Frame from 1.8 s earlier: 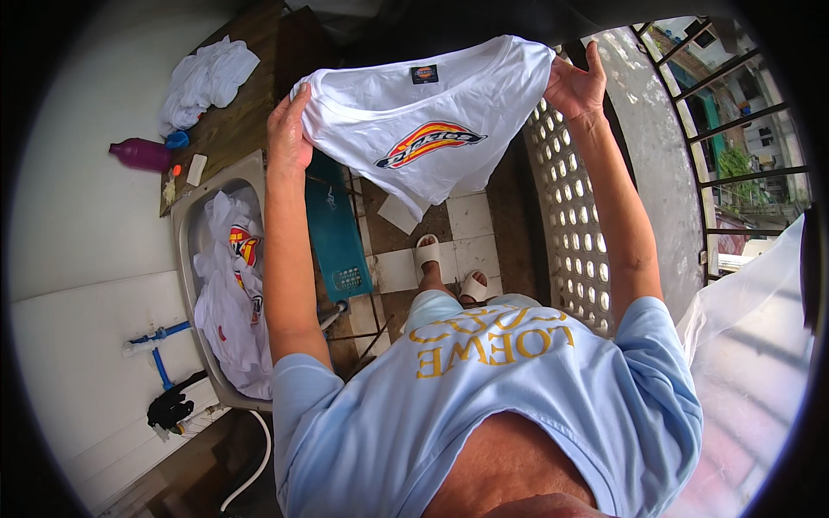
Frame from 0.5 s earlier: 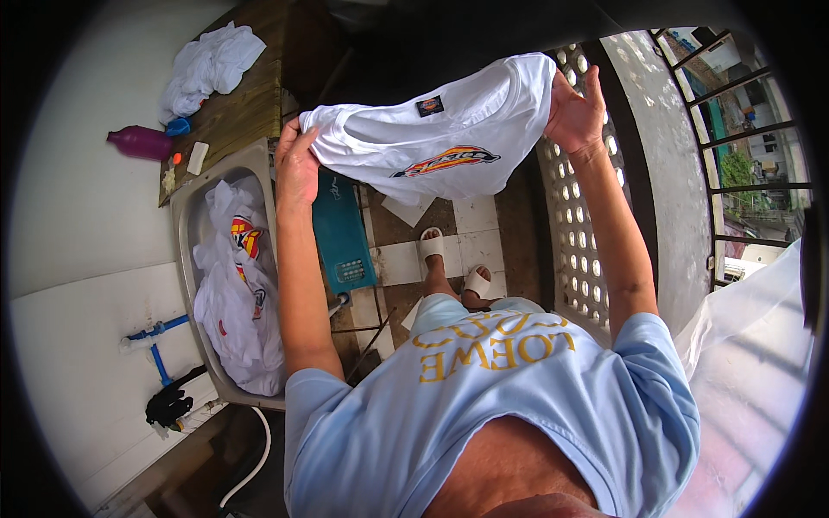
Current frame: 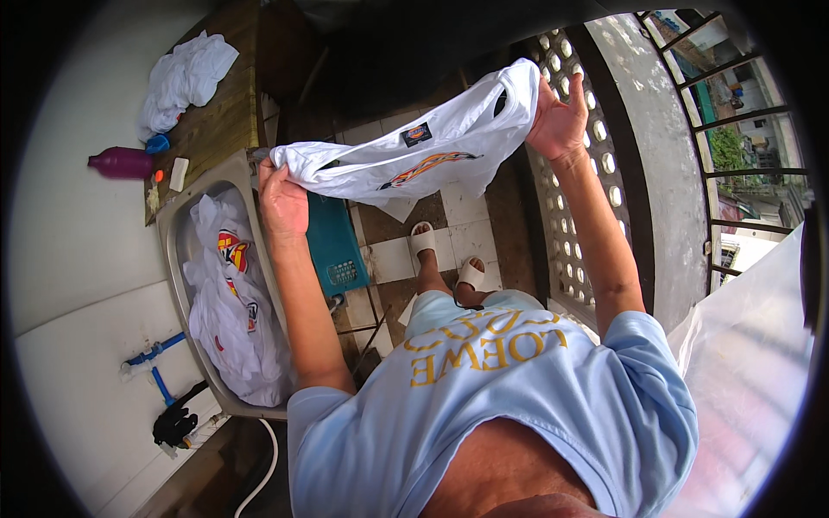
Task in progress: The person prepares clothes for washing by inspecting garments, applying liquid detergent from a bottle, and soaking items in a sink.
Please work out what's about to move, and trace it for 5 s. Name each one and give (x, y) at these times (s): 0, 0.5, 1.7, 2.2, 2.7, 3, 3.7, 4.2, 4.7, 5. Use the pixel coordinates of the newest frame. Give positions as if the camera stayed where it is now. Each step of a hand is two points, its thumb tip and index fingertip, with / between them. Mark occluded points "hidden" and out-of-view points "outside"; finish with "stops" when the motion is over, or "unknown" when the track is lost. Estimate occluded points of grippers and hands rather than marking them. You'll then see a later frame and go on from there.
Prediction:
white Dickies logo T-shirt: (421, 162) (412, 152) (370, 129) (353, 118) (344, 109) (333, 84) (347, 73) (331, 64) (337, 70) (313, 76)
left hand: (281, 168)/(280, 151) (279, 162)/(279, 139) (193, 67)/(200, 52) unknown
right hand: (581, 75)/(517, 63) (583, 66)/(511, 58) outside outside outside outside outside outside (196, 27)/(249, 14) (231, 15)/outside

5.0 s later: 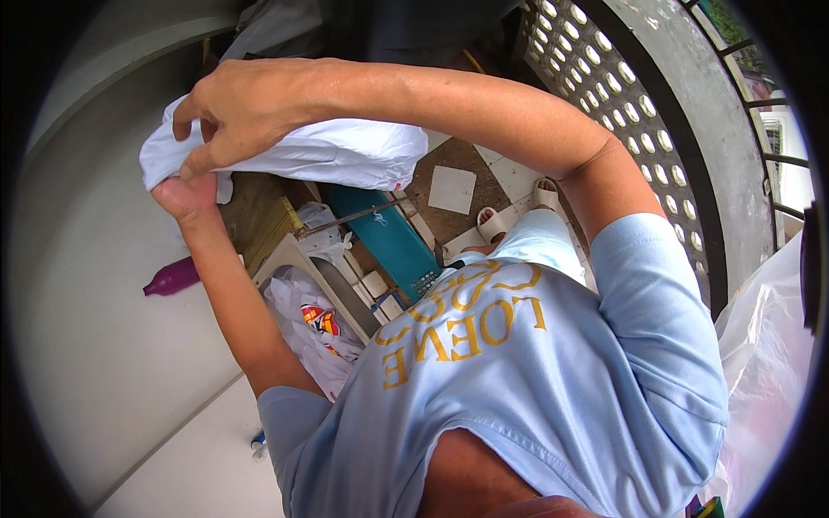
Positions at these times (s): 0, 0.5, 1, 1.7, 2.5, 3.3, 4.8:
white Dickies logo T-shirt: (317, 149) (268, 156) (271, 151) (266, 130) (277, 151) (324, 126) (312, 213)
left hand: (151, 155)/(169, 119) (100, 199)/(131, 143) (130, 246)/(144, 233) (145, 206)/(157, 195) (130, 182)/(141, 171) (174, 197)/(182, 169) (115, 329)/(110, 292)
right hand: (194, 174)/(194, 125) (171, 134)/(171, 109) (164, 26)/outside (172, 9)/outside (198, 93)/(227, 31) outside (471, 169)/(469, 166)

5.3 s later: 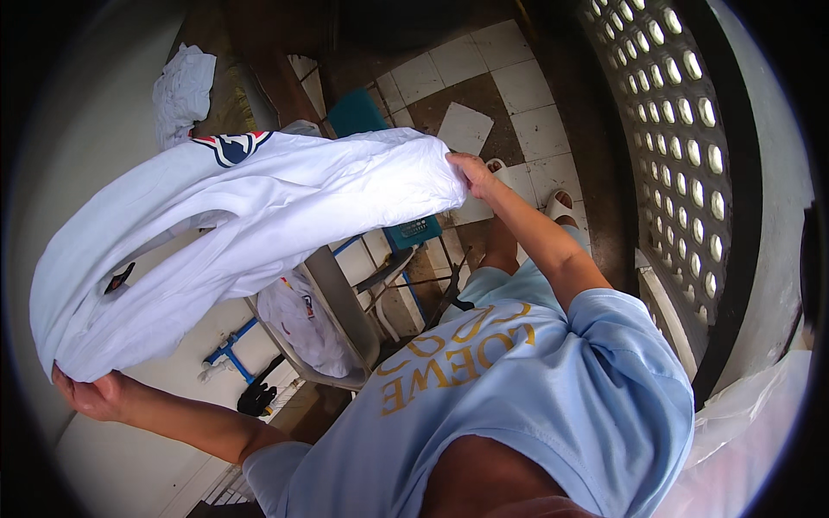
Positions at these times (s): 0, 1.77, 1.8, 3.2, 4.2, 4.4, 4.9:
white Dickies logo T-shirt: (259, 207) (328, 161) (329, 166) (336, 135) (331, 147) (328, 158) (332, 165)
left hand: (59, 361)/(54, 344) (104, 305)/(106, 276) (105, 305)/(108, 277) (110, 265)/(114, 243) (128, 270)/(130, 247) (129, 266)/(130, 243) (125, 262)/(129, 239)
right hand: (446, 153)/(444, 157) (530, 124)/(462, 137) (520, 125)/(458, 140) (544, 51)/(482, 71) (560, 87)/(491, 97) (548, 99)/(488, 108) (609, 93)/(524, 100)

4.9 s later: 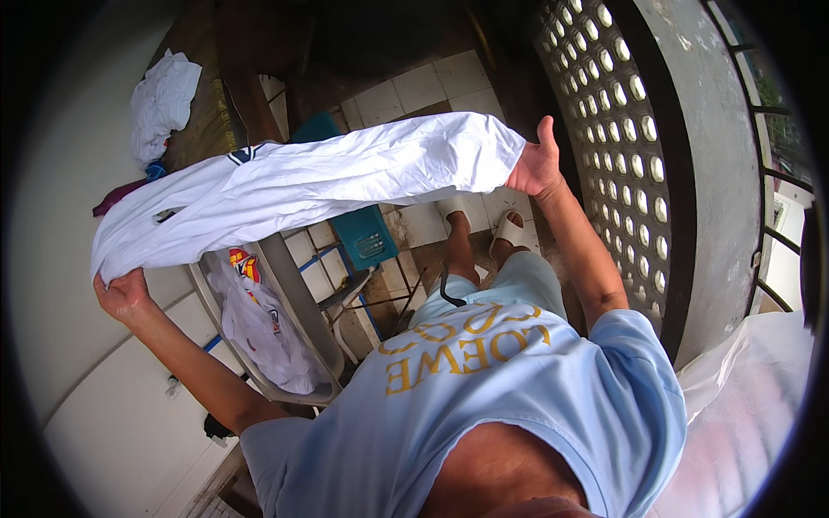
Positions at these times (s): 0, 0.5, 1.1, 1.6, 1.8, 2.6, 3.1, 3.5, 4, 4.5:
white Dickies logo T-shirt: (311, 181) (333, 155) (364, 96) (509, 49) (554, 51) (451, 86) (508, 82) (541, 72) (504, 51) (555, 29)
left hand: (98, 269)/(102, 246) (129, 197)/(134, 184) (182, 164)/(181, 161) (358, 150)/(340, 135) (435, 118)/(423, 102) (327, 100)/(301, 82) (381, 95)/(386, 93) (443, 86)/(424, 76) outside (551, 158)/(470, 80)
right hand: (556, 117)/(480, 126) (518, 87)/(479, 74) (632, 2)/outside unknown

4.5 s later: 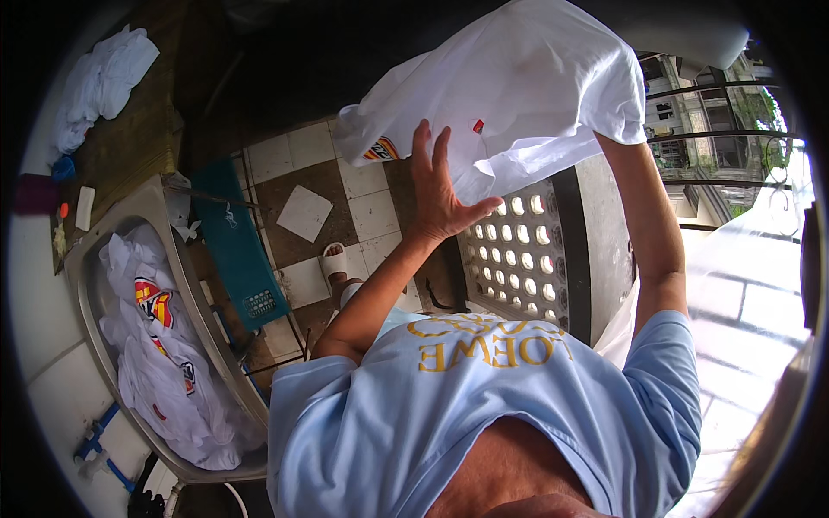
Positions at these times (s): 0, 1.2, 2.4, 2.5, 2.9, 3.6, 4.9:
white Dickies logo T-shirt: (505, 97) (463, 147) (379, 128) (403, 124) (436, 142) (526, 152) (379, 142)
left hand: (495, 185)/(443, 124) (308, 135)/(328, 107) (172, 69)/(183, 85) (196, 71)/(208, 86) (236, 95)/(253, 122) (475, 91)/(474, 109) (341, 47)/(337, 55)
right hand: (576, 60)/(578, 34) (567, 93)/(546, 74) (519, 61)/(488, 61) (532, 52)/(507, 53) (577, 52)/(559, 49) (557, 61)/(515, 92) (349, 87)/(333, 63)

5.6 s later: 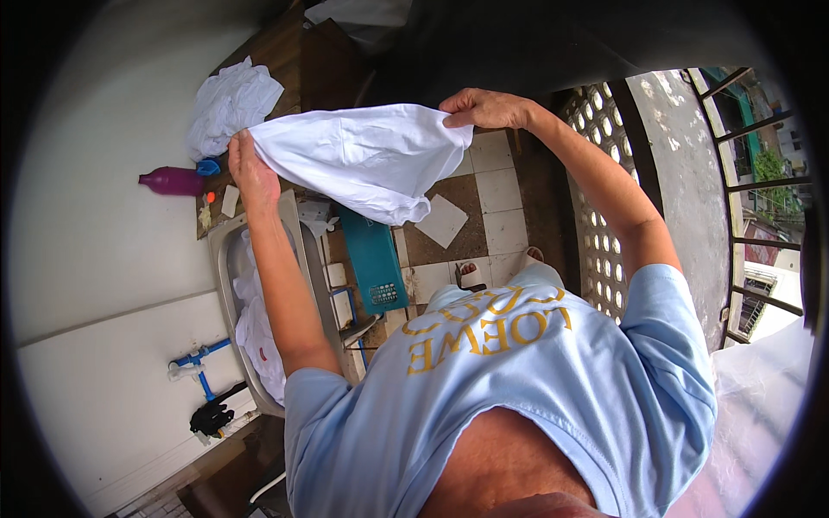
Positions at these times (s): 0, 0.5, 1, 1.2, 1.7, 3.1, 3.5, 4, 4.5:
white Dickies logo T-shirt: (369, 155) (390, 168) (433, 133) (433, 116) (477, 143) (415, 145) (408, 144) (412, 164) (387, 165)
left hand: (242, 131)/(253, 131) (301, 104)/(305, 94) (456, 213)/(449, 199) (462, 203)/(448, 181) (369, 184)/(385, 181) (270, 88)/(277, 82) (279, 94)/(284, 87) (292, 124)/(300, 108) (266, 128)/(276, 110)
right hand: (443, 123)/(436, 129) (320, 128)/(337, 125) outside unknown

